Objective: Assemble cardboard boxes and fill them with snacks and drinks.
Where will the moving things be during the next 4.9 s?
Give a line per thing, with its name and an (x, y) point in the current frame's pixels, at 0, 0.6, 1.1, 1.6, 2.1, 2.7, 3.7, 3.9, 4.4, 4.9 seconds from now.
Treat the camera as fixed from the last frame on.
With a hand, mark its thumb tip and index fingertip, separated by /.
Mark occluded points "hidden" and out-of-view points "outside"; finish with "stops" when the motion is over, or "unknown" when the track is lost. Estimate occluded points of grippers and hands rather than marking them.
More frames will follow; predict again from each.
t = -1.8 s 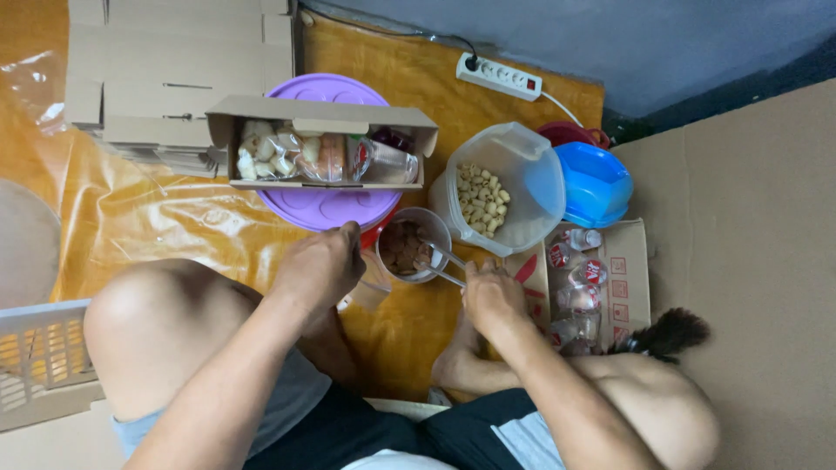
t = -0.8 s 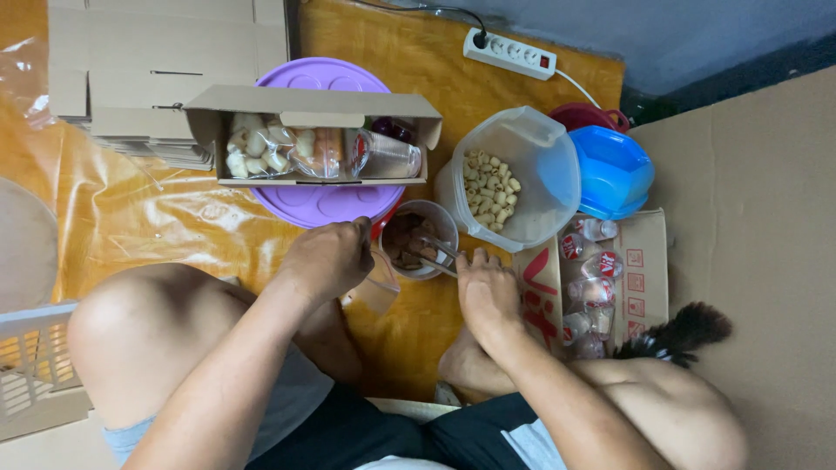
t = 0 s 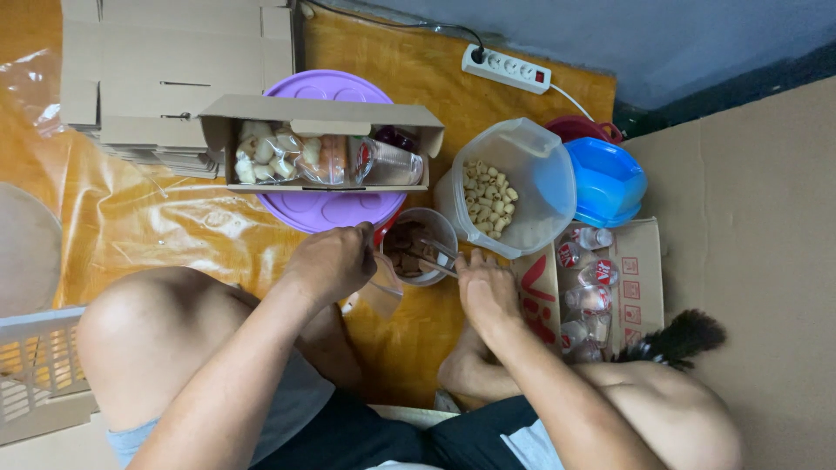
metal tongs: (438, 257) (454, 262) (519, 293) (515, 287) (452, 256) (441, 247) (523, 285) (503, 293) (504, 277) (440, 268)
small clear plastic snack bag: (380, 285) (390, 268) (400, 260) (398, 256) (383, 272) (388, 276) (393, 257) (390, 252) (380, 255) (379, 258)
left hand: (367, 253)/(361, 252) (369, 248)/(365, 241) (383, 243)/(374, 240) (392, 244)/(373, 241) (367, 253)/(361, 246) (376, 256)/(366, 250) (370, 242)/(367, 240) (384, 241)/(367, 239) (357, 239)/(354, 233) (360, 241)/(351, 240)
right hand: (471, 275)/(460, 260) (486, 289)/(490, 277) (572, 331)/(556, 296) (564, 326)/(552, 288) (477, 292)/(479, 265) (468, 260)/(465, 253) (574, 321)/(557, 291) (556, 328)/(539, 296) (536, 306)/(531, 278) (460, 285)/(466, 283)

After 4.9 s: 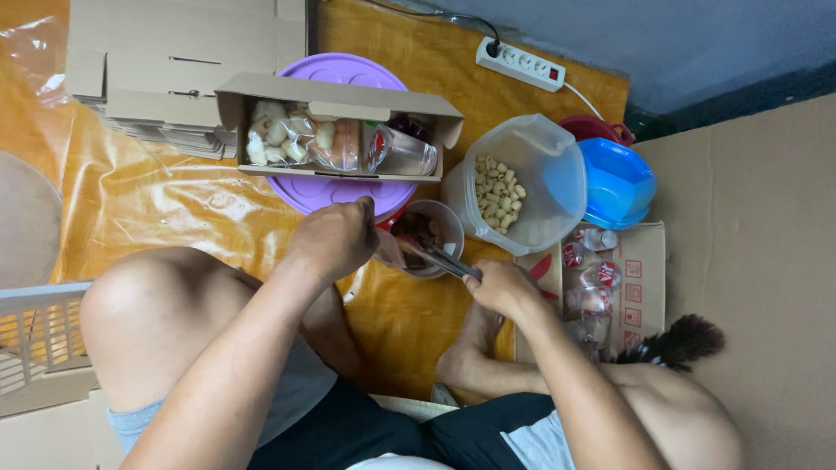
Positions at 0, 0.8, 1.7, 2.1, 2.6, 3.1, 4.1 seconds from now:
metal tongs: (448, 261) (461, 258) (515, 301) (494, 276) (449, 250) (442, 244) (466, 257)
left hand: (371, 230)/(362, 228) (375, 229)/(366, 226) (404, 236)/(378, 228) (369, 226)/(363, 218) (370, 225)/(362, 225) stops
right hand: (467, 279)/(472, 278) (488, 273)/(488, 265) (564, 341)/(551, 299) (518, 306)/(520, 275) (477, 270)/(471, 255) (474, 264)/(463, 254) (494, 282)/(494, 269)

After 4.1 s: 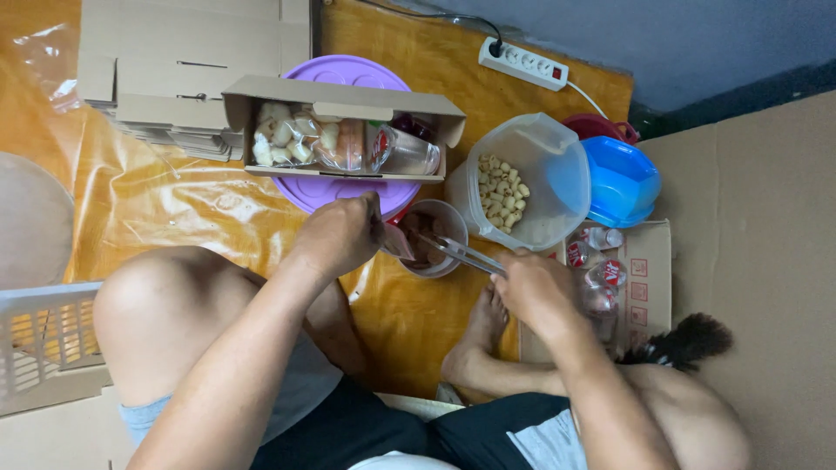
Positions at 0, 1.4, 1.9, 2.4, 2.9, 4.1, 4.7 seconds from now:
metal tongs: (470, 256) (578, 245) (580, 242) (506, 182) (529, 154) (546, 156) (535, 161)
small clear plastic snack bag: (396, 240) (403, 221) (403, 217) (449, 273) (457, 254) (345, 156) (329, 127)
left hand: (377, 229)/(369, 226) (367, 181)/(377, 190) (370, 187)/(383, 192) (435, 238)/(432, 249) (461, 266)/(452, 250) (314, 158)/(324, 156) (293, 149)/(257, 112)
right hand: (497, 280)/(498, 268) (630, 297)/(623, 262) (629, 293)/(625, 263) (492, 275)/(494, 259) (496, 242)/(498, 245) (509, 233)/(507, 233) (505, 239)/(503, 239)

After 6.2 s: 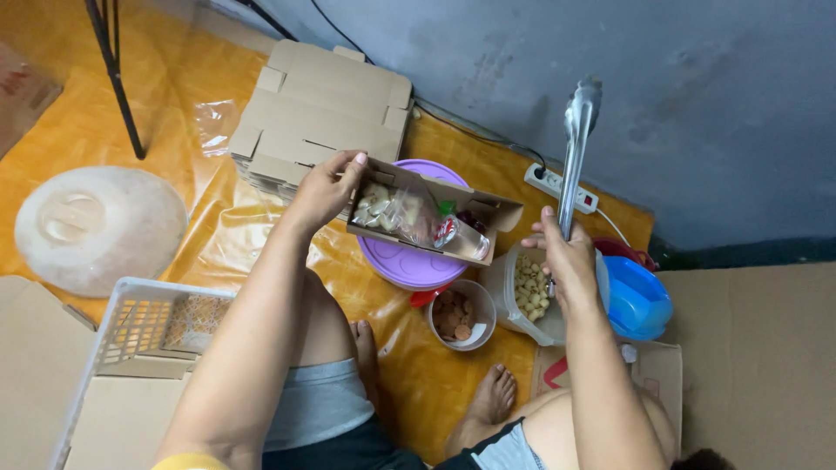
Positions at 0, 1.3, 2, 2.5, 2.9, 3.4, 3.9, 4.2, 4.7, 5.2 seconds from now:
metal tongs: (571, 176) (504, 194) (494, 193) (491, 194) (490, 196) (485, 199) (481, 199) (500, 195) (511, 217) (534, 206)
assembled cardboard snack box: (428, 214) (431, 215) (428, 214) (427, 215) (425, 214) (420, 215) (417, 217) (421, 216) (427, 213) (443, 193)
left hand: (365, 160)/(369, 157) (407, 240)/(382, 200) (402, 241)/(379, 199) (405, 240)/(388, 213) (407, 241)/(423, 228) (411, 242)/(419, 236) (414, 250)/(422, 241) (417, 254)/(425, 250) (419, 245)/(427, 240) (433, 232)/(405, 244)
right hand: (548, 208)/(545, 224) (493, 242)/(506, 250) (492, 240)/(505, 248) (488, 241)/(505, 250) (483, 243)/(502, 252) (477, 244)/(499, 253) (476, 246)/(499, 252) (471, 244)/(499, 247) (467, 234)/(489, 252) (489, 219)/(501, 237)

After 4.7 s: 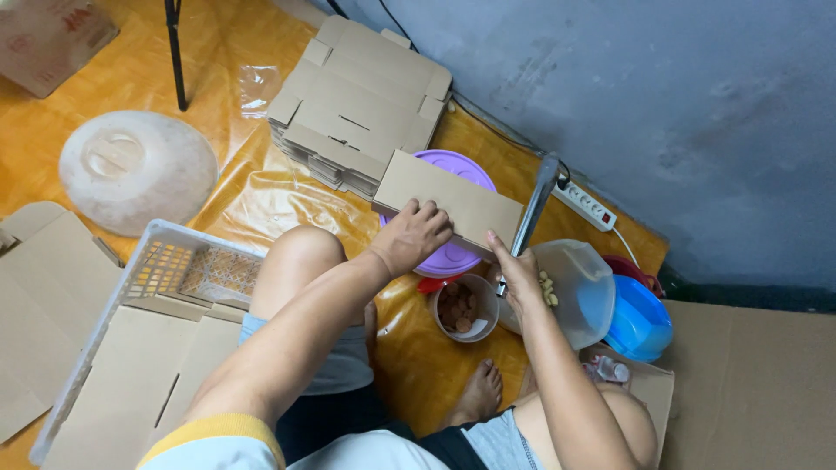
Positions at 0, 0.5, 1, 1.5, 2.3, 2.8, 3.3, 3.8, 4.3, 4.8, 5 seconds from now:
metal tongs: (529, 222) (553, 215) (551, 199) (560, 212) (519, 214) (518, 214) (537, 215) (657, 223) (710, 280) (672, 290) (634, 296)
assembled cardboard snack box: (448, 206) (467, 189) (449, 157) (197, 202) (111, 407) (122, 403) (118, 411) (123, 396) (123, 396) hidden hidden
left hand: (435, 236)/(444, 232) (452, 224)/(422, 233) (442, 180)/(407, 177) (178, 240)/(194, 201) (82, 411)/(93, 372) (98, 408)/(99, 369) (80, 397)/(78, 370) (117, 300)/(112, 280) (324, 169)/(328, 187) (336, 177)/(347, 158) (338, 180)/(345, 168)
right hand: (484, 232)/(501, 253) (507, 221)/(516, 240) (505, 218)/(518, 232) (529, 226)/(527, 236) (491, 238)/(491, 249) (488, 240)/(490, 251) (505, 241)/(504, 250) (623, 245)/(613, 263) (673, 311)/(659, 318) (651, 323)/(645, 327) (619, 330)/(618, 337)

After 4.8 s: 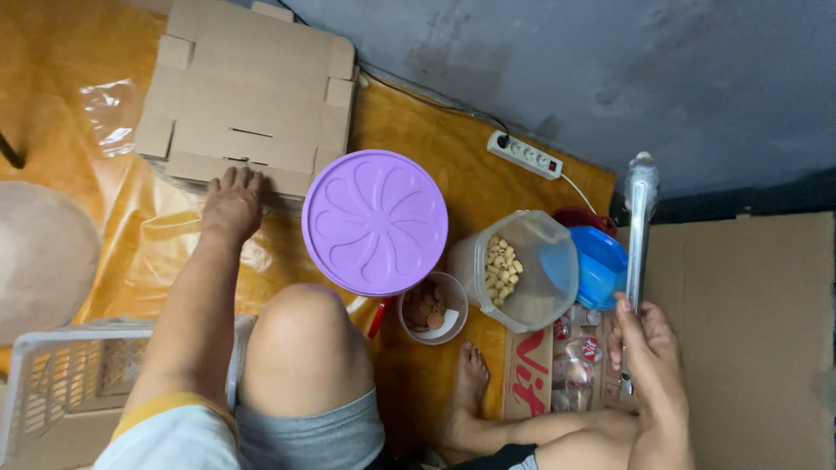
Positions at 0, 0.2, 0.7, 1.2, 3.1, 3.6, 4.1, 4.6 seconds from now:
metal tongs: (636, 261) (598, 270) (685, 293) (648, 283) (599, 298) (586, 301) (443, 249) (385, 222)
flat cardboard box blank: (248, 94) (248, 94) (249, 101) (255, 92) (223, 54) (273, 96) (320, 107) (443, 163)
blue plastic lid: (594, 266) (594, 266) (594, 266) (600, 271) (541, 266) (531, 268) (535, 278) (535, 278)
left hand: (252, 200)/(258, 173) (256, 201)/(261, 184) (239, 189)/(255, 181) (235, 180)/(241, 178) (111, 81)/(109, 59) (123, 105)/(124, 93) (138, 137)/(136, 131) (257, 198)/(250, 200)
right hand: (621, 302)/(615, 302) (591, 310)/(590, 315) (647, 294)/(646, 313) (612, 275)/(618, 310) (572, 293)/(560, 310) (559, 299)/(555, 315) (439, 280)/(459, 272) (382, 260)/(409, 237)

